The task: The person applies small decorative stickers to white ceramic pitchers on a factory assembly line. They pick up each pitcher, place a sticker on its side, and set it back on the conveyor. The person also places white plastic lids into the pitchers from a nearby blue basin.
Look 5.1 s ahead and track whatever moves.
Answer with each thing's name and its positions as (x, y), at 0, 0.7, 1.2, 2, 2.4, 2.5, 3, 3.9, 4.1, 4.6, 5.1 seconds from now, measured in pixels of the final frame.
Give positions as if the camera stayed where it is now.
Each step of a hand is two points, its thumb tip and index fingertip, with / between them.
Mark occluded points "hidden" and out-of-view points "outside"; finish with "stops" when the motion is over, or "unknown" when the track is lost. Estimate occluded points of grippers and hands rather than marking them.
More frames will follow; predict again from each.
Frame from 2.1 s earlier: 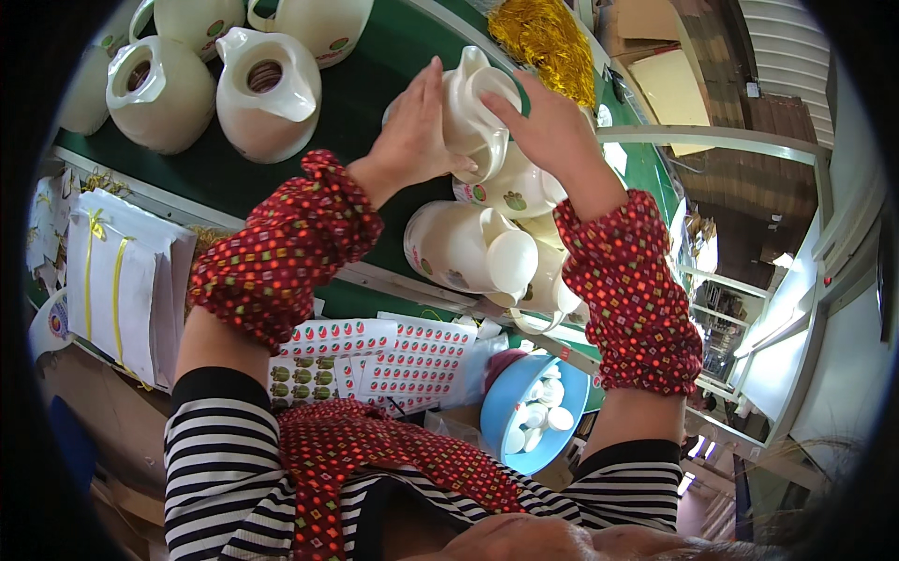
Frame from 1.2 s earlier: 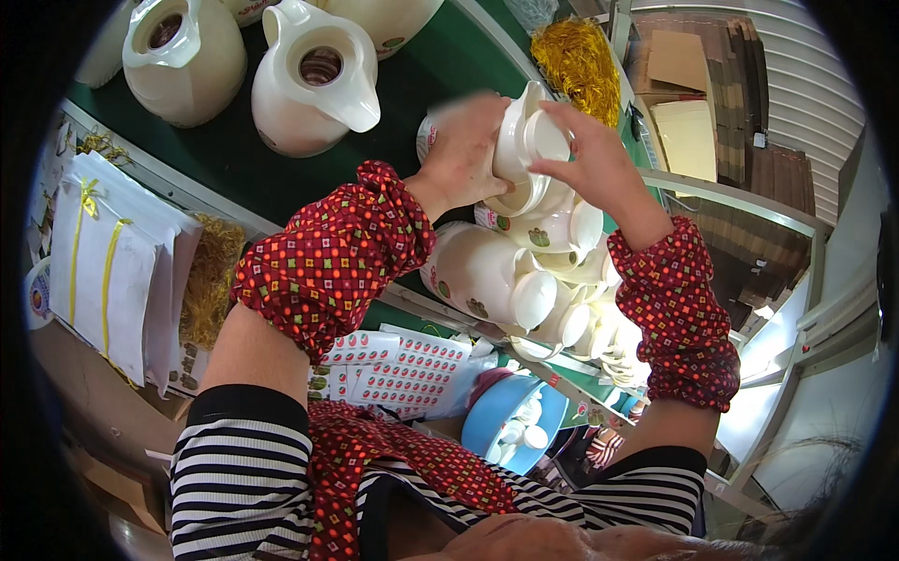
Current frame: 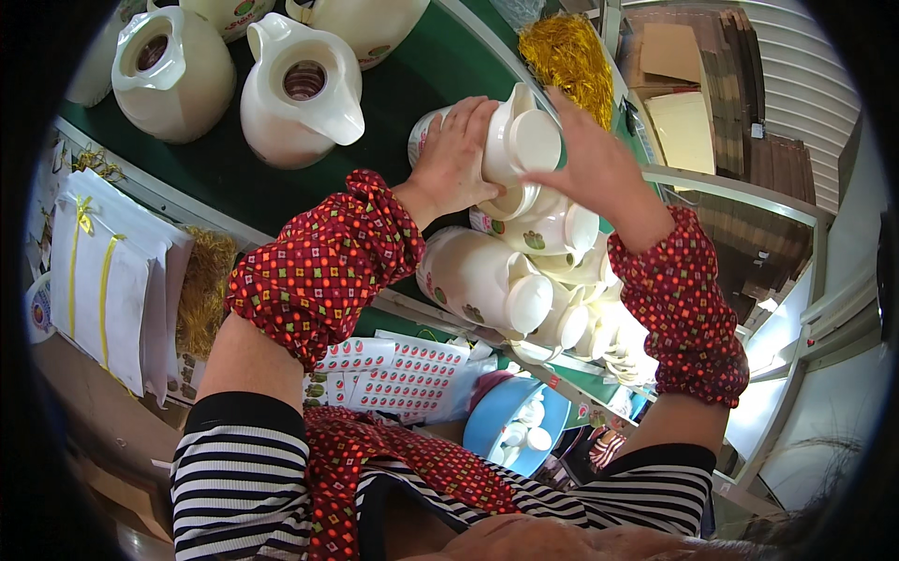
white pitcher with lid: (478, 149) (481, 153) (477, 159) (520, 206) stops
white plastic lid: (535, 142) (532, 145) (525, 149) (559, 192) (579, 220) stops
narrow sheet of red stickers: (358, 353) (358, 353) (358, 353) (364, 377) (414, 517) (419, 540) outside outside outside (423, 555) (420, 548)
left hand: (498, 189)/(496, 107) (499, 189)/(498, 110) (498, 184)/(493, 107) (331, 354)/(339, 333) (370, 452)/(372, 447) (375, 474)/(376, 465) (402, 543)/(419, 550) (385, 529)/(395, 534) (390, 523)/(394, 524) (369, 514)/(384, 509) (377, 519)/(382, 511)
right hand: (533, 169)/(546, 115) (514, 162)/(539, 121) (509, 115)/(559, 115) (409, 407)/(422, 384) (400, 457)/(400, 449) (406, 474)/(406, 467) (437, 520)/(493, 514) (450, 517)/(486, 496) (447, 539)/(470, 519) (438, 516)/(445, 505) (438, 511)/(446, 504)

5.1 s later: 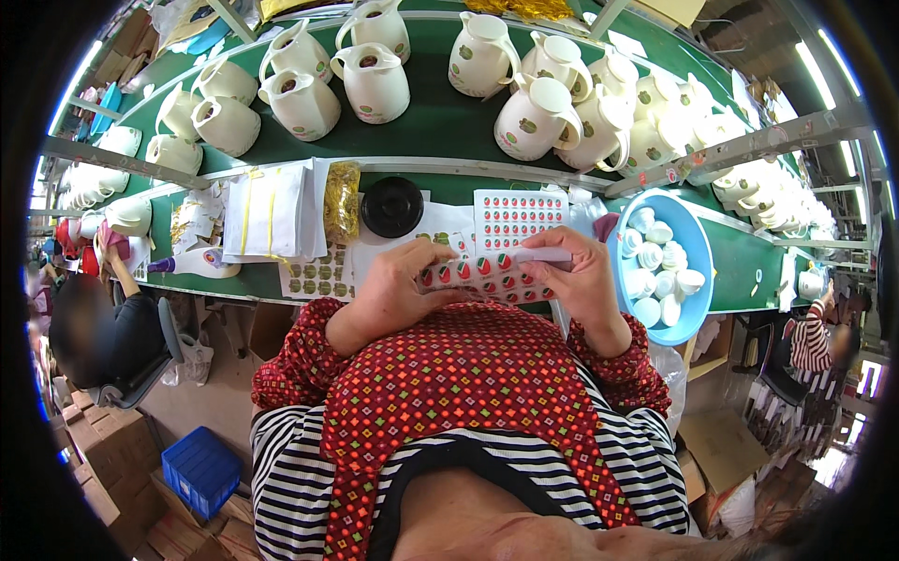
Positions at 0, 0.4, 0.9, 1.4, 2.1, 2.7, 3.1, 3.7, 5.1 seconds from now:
narrow sheet of red stickers: (480, 275) (473, 279) (462, 281) (451, 277) (447, 259) (426, 225) stops
white pitcher: (375, 84) (375, 84) (375, 84) (375, 84) (375, 84) (385, 88) (385, 97) (399, 133) (450, 245)
left hand: (458, 292)/(454, 265) (448, 278)/(446, 267) (450, 267)/(441, 265) (457, 253)/(446, 254) (452, 226)/(447, 234) (387, 91)/(375, 66) (389, 93)/(374, 76) (383, 157)/(377, 116) (441, 166)/(458, 186)
right hand: (519, 266)/(520, 247) (523, 269)/(521, 258) (508, 255)/(508, 244) (491, 240)/(475, 198) (476, 228)/(479, 164) (515, 220)/(545, 164) (533, 201)/(569, 145) (547, 205)/(586, 155) (515, 282)/(564, 186)

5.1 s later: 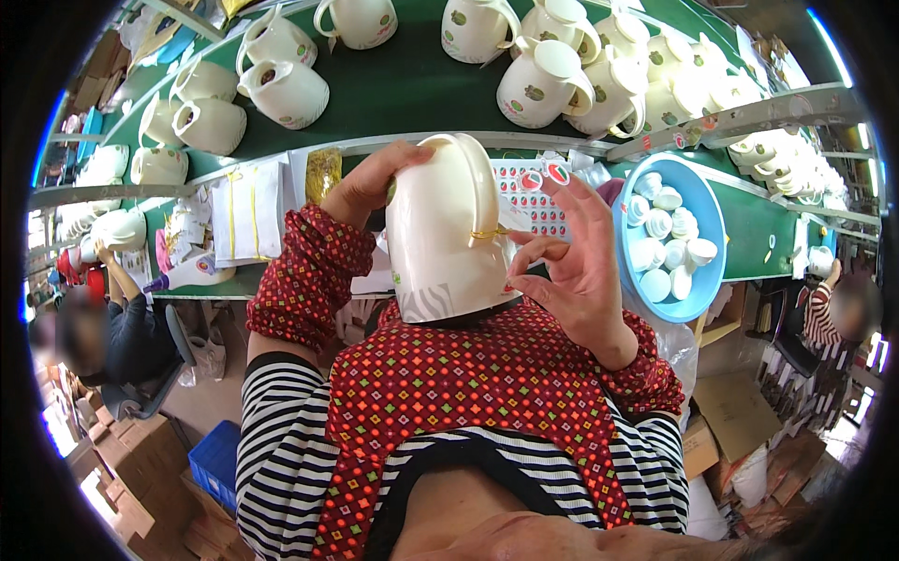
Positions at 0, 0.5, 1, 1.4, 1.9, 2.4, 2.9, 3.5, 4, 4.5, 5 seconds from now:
white pitcher: (447, 231) (444, 236) (439, 236) (445, 232) (455, 84) (472, 73) stops
white pitcher: (361, 17) (361, 17) (361, 17) (361, 17) (361, 17) (364, 11) (370, 29) (393, 84) (452, 216) stops
left hand: (429, 150)/(450, 167) (420, 157)/(445, 170) (418, 150)/(433, 183) (415, 149)/(437, 173) (464, 94)/(446, 75) (358, 12)/outside (358, 47)/(357, 13) (359, 44)/(360, 47) (439, 141)/(454, 153) (442, 141)/(453, 155) (431, 150)/(440, 163)
right hand: (513, 282)/(563, 175) (492, 288)/(507, 181) (478, 291)/(496, 197) (458, 278)/(514, 161) (519, 220)/(583, 145) (517, 201)/(561, 142) (552, 152)/(583, 117) (538, 206)/(577, 140) (476, 263)/(484, 182) (464, 276)/(457, 199) (441, 271)/(489, 158)

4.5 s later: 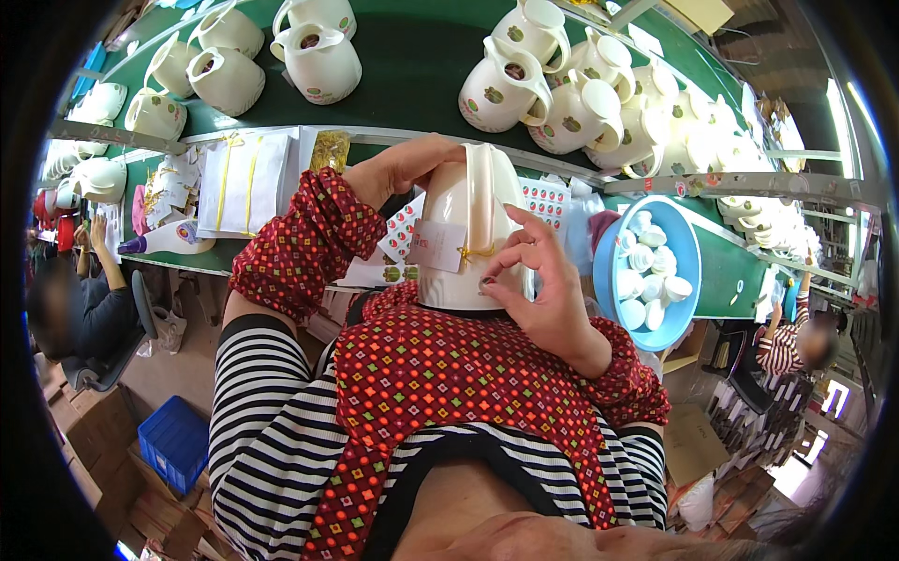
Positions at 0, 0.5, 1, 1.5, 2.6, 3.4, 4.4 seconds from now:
white pitcher: (469, 231) (466, 229) (424, 39) (465, 14) (475, 19) stops
white pitcher: (320, 63) (320, 63) (320, 63) (320, 63) (383, 87) (428, 230) (434, 230)
left hand: (476, 151)/(477, 166) (460, 157)/(464, 172) (428, 42)/(420, 26) (440, 27)/(436, 1) (382, 87)/(364, 71) (408, 143)/(434, 161) (413, 141)/(438, 159)
right hand: (490, 290)/(502, 214) (462, 281)/(531, 179) (488, 261)/(543, 177) (518, 237)/(541, 187) (545, 221)/(553, 208) (500, 275)/(500, 278) (445, 284)/(488, 201)

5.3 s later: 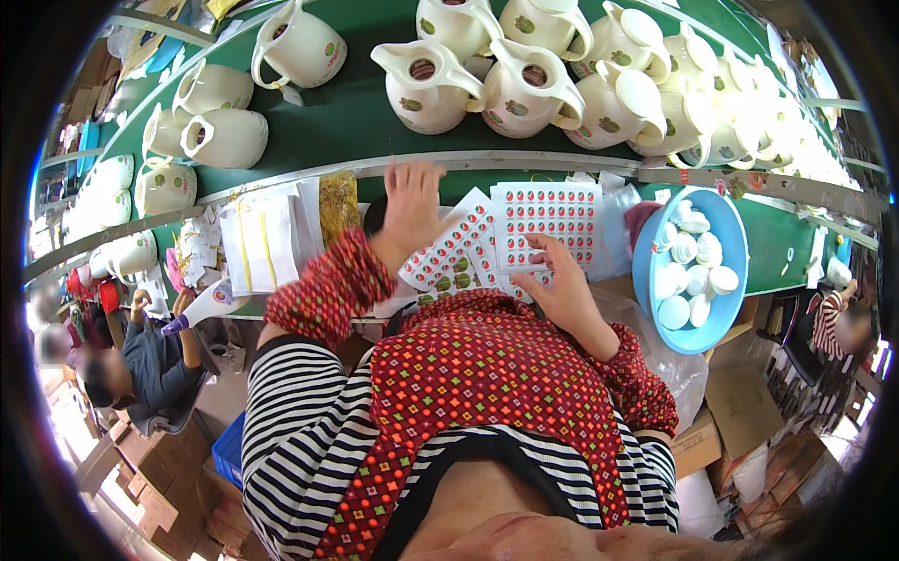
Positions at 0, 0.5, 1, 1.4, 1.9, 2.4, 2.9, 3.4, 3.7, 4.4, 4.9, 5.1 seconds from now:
narrow sheet of red stickers: (449, 241) (451, 247) (470, 309) (485, 307) (494, 296) (490, 271) (460, 250) stops
white pitcher: (301, 49) (301, 49) (301, 49) (301, 49) (301, 49) (301, 49) (301, 49) (320, 52) (320, 84) (436, 256) (444, 259) (443, 260)
left hand: (461, 211)/(440, 166) (439, 267)/(430, 248) (451, 280)/(456, 278) (458, 268)/(465, 273) (459, 254)/(471, 280) (446, 222)/(459, 251) (315, 93)/(312, 61) (298, 65)/(313, 31) (304, 70)/(298, 66) (412, 177)/(430, 194) (422, 184)/(435, 193) (421, 184)/(435, 192)
right hand: (516, 280)/(531, 238) (473, 274)/(466, 231) (494, 283)/(487, 271) (506, 286)/(500, 268) (501, 284)/(523, 252) (488, 271)/(508, 227) (510, 247)/(543, 193) (522, 248)/(562, 195) (520, 239)/(571, 172) (463, 342)/(479, 246) (464, 343)/(458, 264) (458, 342)/(445, 275)

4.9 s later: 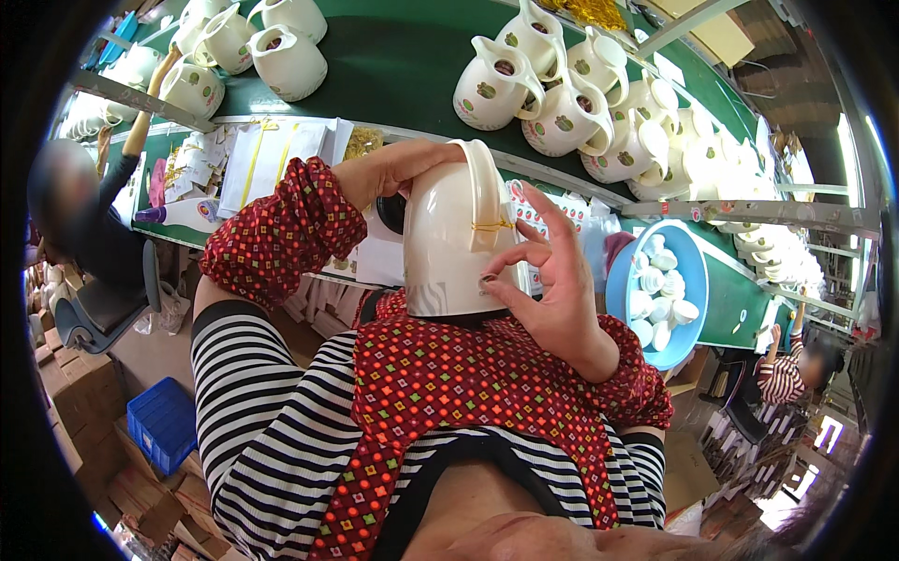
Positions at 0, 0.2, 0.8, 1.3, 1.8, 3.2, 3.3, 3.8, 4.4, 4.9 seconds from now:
white pitcher: (458, 231) (457, 232) (443, 216) (430, 32) (460, 34) stops
white pitcher: (288, 62) (288, 62) (288, 62) (288, 62) (288, 62) (444, 193) (456, 221) stops
left hand: (464, 154)/(465, 171) (463, 154)/(464, 170) (430, 136)/(431, 156) (440, 34)/(430, 21) (381, 31)/(358, 11) (432, 120)/(442, 135) (450, 142)/(458, 160) (457, 157)/(470, 175) (470, 154)/(481, 176) (460, 153)/(470, 172)
right hand: (493, 284)/(522, 192) (488, 281)/(512, 196) (460, 293)/(531, 169) (504, 248)/(550, 182) (518, 228)/(552, 177) (529, 312)/(520, 219) (504, 345)/(476, 254) (544, 323)/(550, 216) (493, 281)/(510, 202) (483, 277)/(512, 197)

